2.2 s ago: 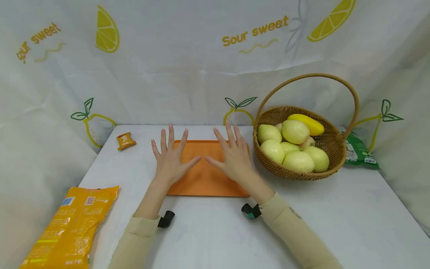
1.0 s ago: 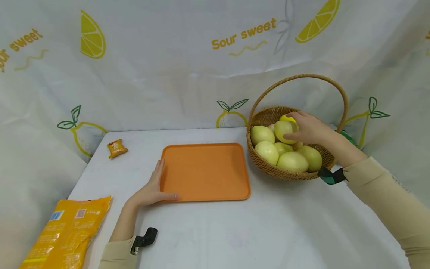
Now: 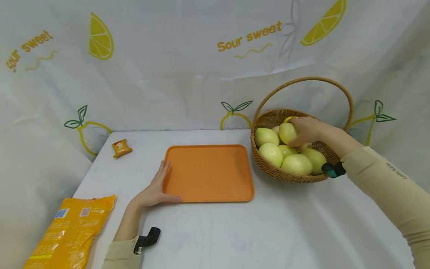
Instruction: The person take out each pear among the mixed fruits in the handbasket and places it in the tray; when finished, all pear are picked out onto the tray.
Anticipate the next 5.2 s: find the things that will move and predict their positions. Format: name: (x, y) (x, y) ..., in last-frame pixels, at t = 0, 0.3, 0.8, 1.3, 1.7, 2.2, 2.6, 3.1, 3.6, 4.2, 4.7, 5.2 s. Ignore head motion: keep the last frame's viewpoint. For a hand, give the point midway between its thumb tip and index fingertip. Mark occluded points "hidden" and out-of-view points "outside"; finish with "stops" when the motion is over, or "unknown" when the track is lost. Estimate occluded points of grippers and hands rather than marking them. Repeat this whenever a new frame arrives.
pale yellow-green pear: (289, 133) (290, 133) (286, 128) (270, 132) (252, 138) (221, 146) (209, 151) (197, 153) (188, 155) (181, 150) stops
right hand: (294, 133) (296, 133) (292, 127) (278, 128) (258, 136) (226, 145) (213, 150) (201, 153) (193, 155) (186, 150) stops

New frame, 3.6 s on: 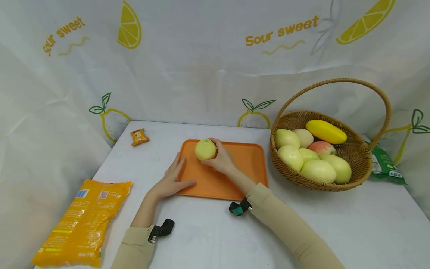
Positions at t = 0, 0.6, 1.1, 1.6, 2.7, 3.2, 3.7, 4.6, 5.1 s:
pale yellow-green pear: (206, 150) (199, 145) stops
right hand: (210, 151) (203, 145) (202, 144) (203, 144) (210, 144) (220, 151) (229, 158) (267, 158) (291, 154)

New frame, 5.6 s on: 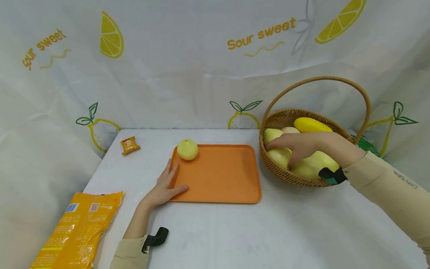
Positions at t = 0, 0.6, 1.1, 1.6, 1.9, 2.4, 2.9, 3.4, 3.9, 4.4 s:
pale yellow-green pear: (279, 156) (278, 156) (279, 153) (284, 146) (284, 142) (278, 140) (269, 134) (248, 139) (231, 144) (225, 150)
right hand: (284, 159) (283, 160) (281, 157) (285, 146) (285, 140) (281, 133) (273, 125) (251, 129) (231, 142) (227, 149)

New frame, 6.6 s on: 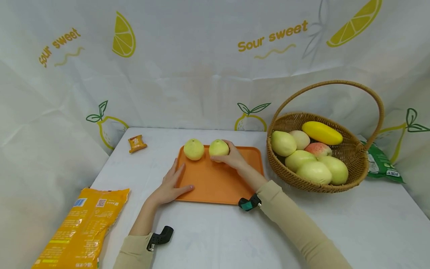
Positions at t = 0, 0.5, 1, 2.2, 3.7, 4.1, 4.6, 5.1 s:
right hand: (222, 149) (225, 151) (227, 152) (245, 165) (311, 170) (314, 174) (315, 174) (313, 172)

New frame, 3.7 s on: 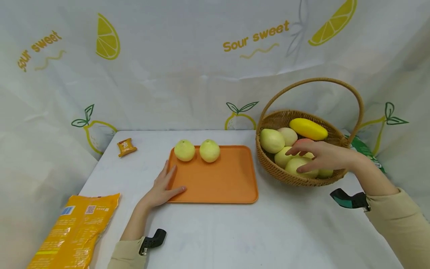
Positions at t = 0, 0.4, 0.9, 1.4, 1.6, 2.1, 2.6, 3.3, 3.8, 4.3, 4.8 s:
pale yellow-green pear with stem: (301, 167) (299, 167) (298, 168) (296, 166) (296, 163) (291, 156) (284, 144) (265, 141) (250, 143) (237, 152) (233, 157)
right hand: (298, 165) (301, 169) (303, 169) (300, 167) (299, 164) (296, 155) (288, 141) (271, 136) (256, 138) (244, 147) (239, 154)

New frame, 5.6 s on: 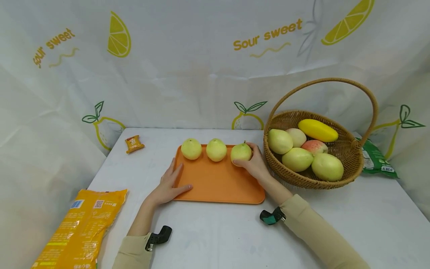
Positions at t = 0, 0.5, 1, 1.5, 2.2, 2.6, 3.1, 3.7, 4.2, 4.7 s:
right hand: (246, 152) (246, 148) (245, 148) (247, 148) (247, 147) (246, 149) (244, 159) (281, 140) (290, 134) (286, 131)

